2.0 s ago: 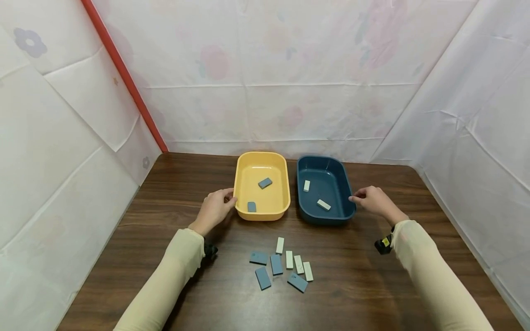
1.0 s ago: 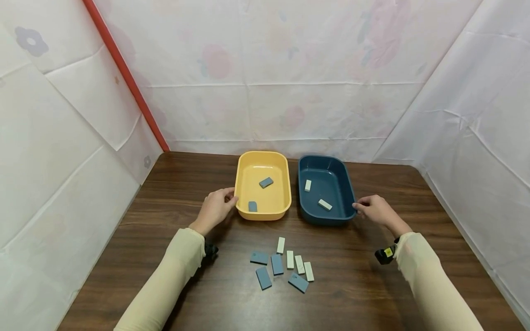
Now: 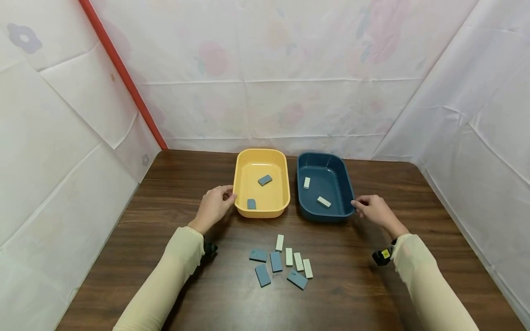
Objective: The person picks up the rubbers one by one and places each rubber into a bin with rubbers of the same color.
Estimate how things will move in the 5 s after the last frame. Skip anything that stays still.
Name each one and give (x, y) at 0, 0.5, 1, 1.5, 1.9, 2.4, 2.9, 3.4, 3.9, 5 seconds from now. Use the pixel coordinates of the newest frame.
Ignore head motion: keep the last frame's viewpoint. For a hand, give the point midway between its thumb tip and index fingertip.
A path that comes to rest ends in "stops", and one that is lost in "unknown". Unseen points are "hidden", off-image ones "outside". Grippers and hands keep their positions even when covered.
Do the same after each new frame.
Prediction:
gray-blue rectangular rubber: (258, 256) (258, 256) (258, 256) (258, 256) (259, 256) (258, 256) (259, 252) (259, 236) (256, 202) (252, 194)
left hand: (228, 192) (234, 196) (251, 224) (253, 249) (254, 257) (253, 259) (253, 255) (253, 239) (249, 205) (243, 195)

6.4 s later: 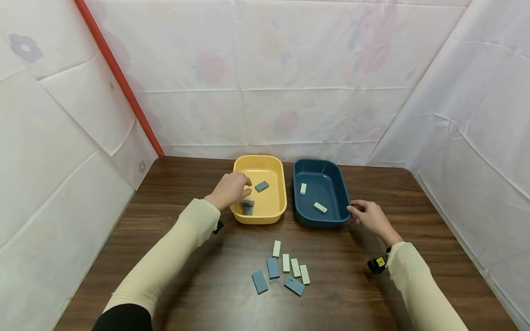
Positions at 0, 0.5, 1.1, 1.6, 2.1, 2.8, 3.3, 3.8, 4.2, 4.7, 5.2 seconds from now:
left hand: (244, 189) (238, 181) (229, 180) (224, 185) (224, 190) (224, 195) stops
right hand: (343, 205) (342, 205) (343, 205) (343, 205) (342, 207) (342, 208) (343, 208) (343, 207) (345, 205) (332, 207) (317, 221)

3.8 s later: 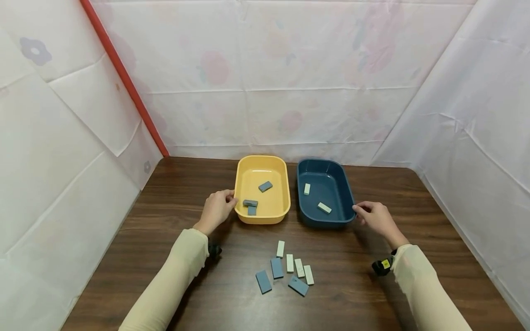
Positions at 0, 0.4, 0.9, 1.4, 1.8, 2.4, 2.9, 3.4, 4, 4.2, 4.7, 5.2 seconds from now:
white rectangular rubber: (309, 275) (309, 275) (309, 275) (309, 275) (309, 275) (309, 275) (309, 275) (308, 274) (309, 274) (309, 274) (307, 267) (303, 257)
right hand: (347, 208) (349, 205) (336, 207) (321, 221) (311, 237) (303, 259) (302, 273) (302, 278) (301, 279) (300, 277) (302, 270) (297, 260)

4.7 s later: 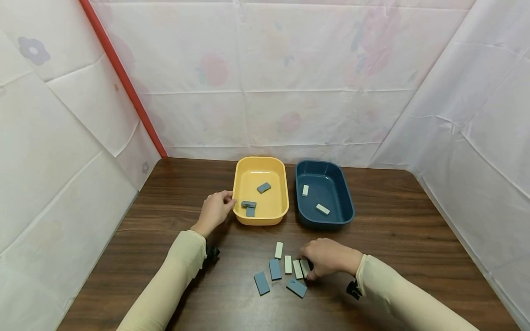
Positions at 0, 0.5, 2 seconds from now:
white rectangular rubber: (306, 268) (301, 258) hidden
right hand: (300, 272) (296, 261) unknown

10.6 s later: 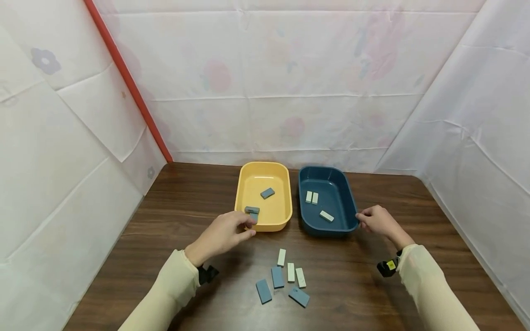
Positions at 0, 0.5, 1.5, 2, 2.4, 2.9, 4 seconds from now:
gray-blue rectangular rubber: (263, 291) (263, 291) (263, 291) (265, 291) (265, 290) (262, 286) (261, 262)
left hand: (248, 231) (255, 258) (252, 297) (258, 296) (259, 298) (258, 290) (256, 264)

